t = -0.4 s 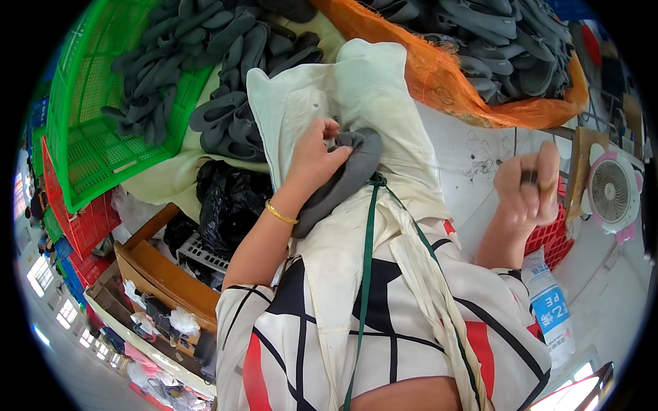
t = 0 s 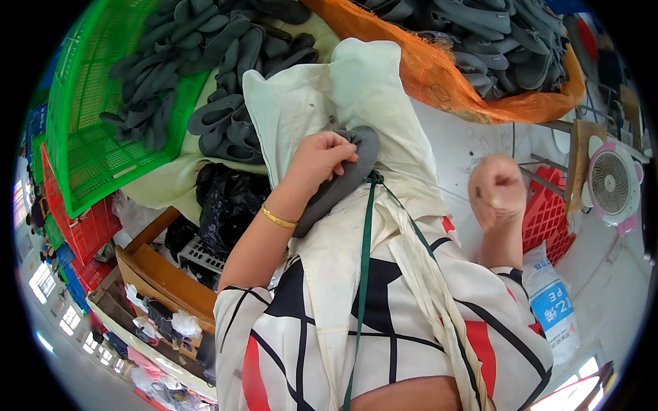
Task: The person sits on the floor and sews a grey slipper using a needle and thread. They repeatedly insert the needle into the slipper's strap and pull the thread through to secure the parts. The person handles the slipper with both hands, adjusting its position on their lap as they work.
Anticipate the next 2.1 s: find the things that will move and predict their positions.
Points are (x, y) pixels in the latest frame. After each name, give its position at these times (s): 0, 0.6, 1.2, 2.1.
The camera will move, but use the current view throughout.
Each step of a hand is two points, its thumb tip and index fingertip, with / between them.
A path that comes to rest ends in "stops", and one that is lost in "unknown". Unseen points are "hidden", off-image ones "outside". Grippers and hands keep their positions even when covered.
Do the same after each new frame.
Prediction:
sewing needle with thread: (496, 166) (387, 147) (338, 145) (437, 96)
left hand: (352, 147)/(349, 153) (338, 148)/(339, 154) (339, 150)/(342, 153) (347, 152)/(344, 151)
right hand: (488, 196)/(483, 198) (390, 151)/(391, 151) (347, 148)/(346, 145) (444, 93)/(441, 95)

